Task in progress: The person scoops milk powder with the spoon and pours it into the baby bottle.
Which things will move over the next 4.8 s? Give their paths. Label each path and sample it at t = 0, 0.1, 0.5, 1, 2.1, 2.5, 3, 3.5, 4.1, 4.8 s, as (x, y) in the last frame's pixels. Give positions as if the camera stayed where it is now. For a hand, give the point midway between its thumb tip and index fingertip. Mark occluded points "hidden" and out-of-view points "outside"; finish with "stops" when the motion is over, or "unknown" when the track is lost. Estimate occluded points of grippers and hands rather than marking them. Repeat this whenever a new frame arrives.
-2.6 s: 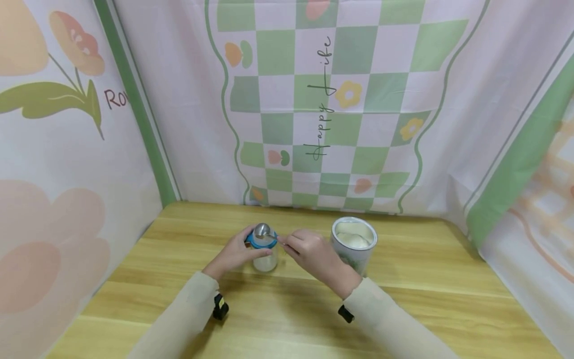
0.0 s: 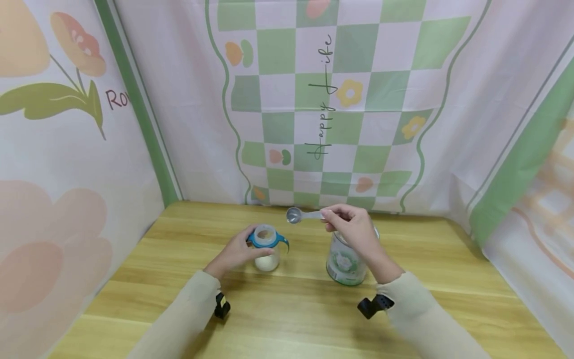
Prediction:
metal measuring spoon: (306, 215) (310, 215) (322, 215) (340, 212) (363, 221) (363, 229) (361, 234) (362, 237) (359, 237) (353, 239)
left hand: (281, 237) (281, 237) (281, 237) (283, 234) (317, 220) (339, 226) (350, 232) (360, 233) (365, 233) (369, 237)
right hand: (334, 212) (337, 212) (351, 210) (369, 209) (391, 217) (387, 224) (381, 227) (378, 230) (372, 233) (368, 238)

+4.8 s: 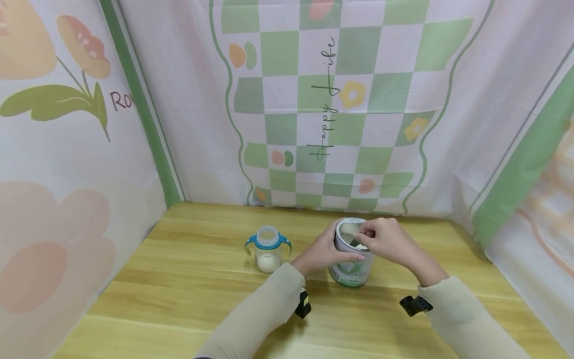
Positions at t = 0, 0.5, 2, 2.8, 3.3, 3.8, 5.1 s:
metal measuring spoon: (356, 240) (357, 238) (367, 231) (371, 233) (369, 231) (369, 227) (356, 219)
left hand: (371, 238) (371, 238) (369, 237) (369, 237) (368, 236) (367, 235) (350, 226)
right hand: (370, 239) (373, 234) (397, 224) (401, 228) (399, 227) (397, 223) (385, 215)

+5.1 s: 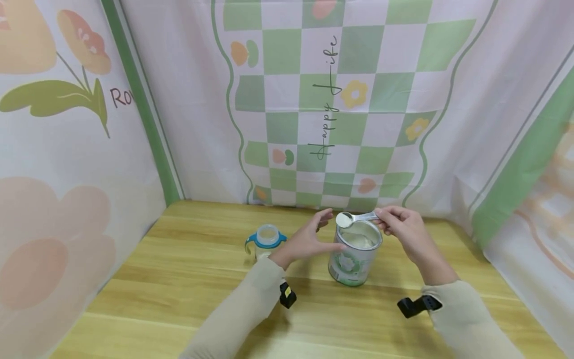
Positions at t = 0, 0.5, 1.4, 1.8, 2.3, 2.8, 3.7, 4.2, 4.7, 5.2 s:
metal measuring spoon: (356, 218) (343, 215) (310, 216) (297, 216) (286, 220) (281, 225) (275, 231) stops
left hand: (350, 226) (334, 218) (301, 215) (286, 227) (287, 234) stops
right hand: (385, 214) (371, 211) (339, 210) (325, 210) (313, 214) (306, 217) (296, 227) (295, 240) (300, 244) (300, 244)

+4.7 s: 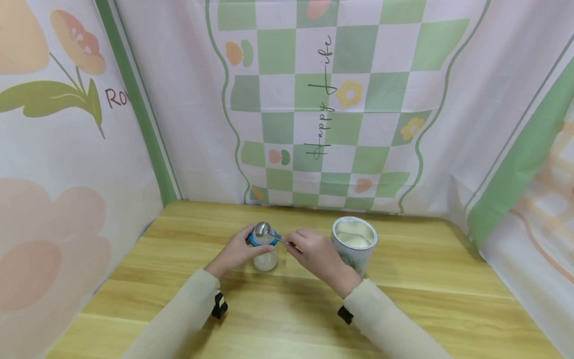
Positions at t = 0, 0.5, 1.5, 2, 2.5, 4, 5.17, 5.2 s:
metal measuring spoon: (271, 234) (270, 235) (279, 225) (281, 222) (291, 221) (355, 219) (362, 231) (362, 231)
left hand: (281, 234) (282, 235) (281, 233) (281, 234) (282, 235) (285, 226) (342, 233) (343, 234)
right hand: (296, 244) (296, 244) (301, 227) (308, 218) (319, 215) (385, 215) (388, 225) (387, 226)

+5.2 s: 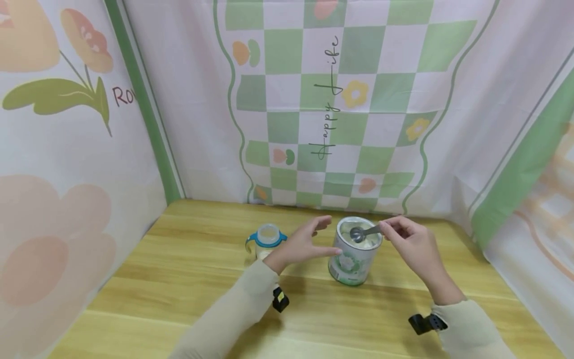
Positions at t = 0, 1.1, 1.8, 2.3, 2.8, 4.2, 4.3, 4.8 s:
metal measuring spoon: (367, 231) (369, 235) (365, 239) (362, 243) (362, 242) (366, 231) stops
left hand: (348, 233) (366, 231) (370, 236) stops
right hand: (392, 226) (385, 232) (378, 240) (373, 245) (373, 237) (391, 224) stops

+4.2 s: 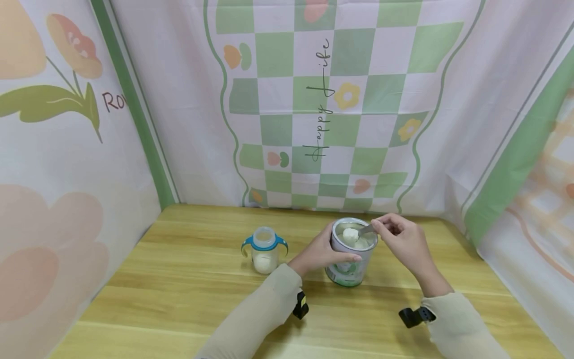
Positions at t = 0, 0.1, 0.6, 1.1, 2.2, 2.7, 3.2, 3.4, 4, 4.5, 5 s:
metal measuring spoon: (361, 231) (360, 232) (362, 232) (363, 232) (361, 226) (355, 221) (343, 218) (338, 218) (314, 218) (298, 220) (285, 224)
right hand: (385, 224) (386, 224) (389, 225) (391, 225) (389, 218) (383, 212) (372, 209) (365, 208) (342, 208) (325, 210) (312, 213)

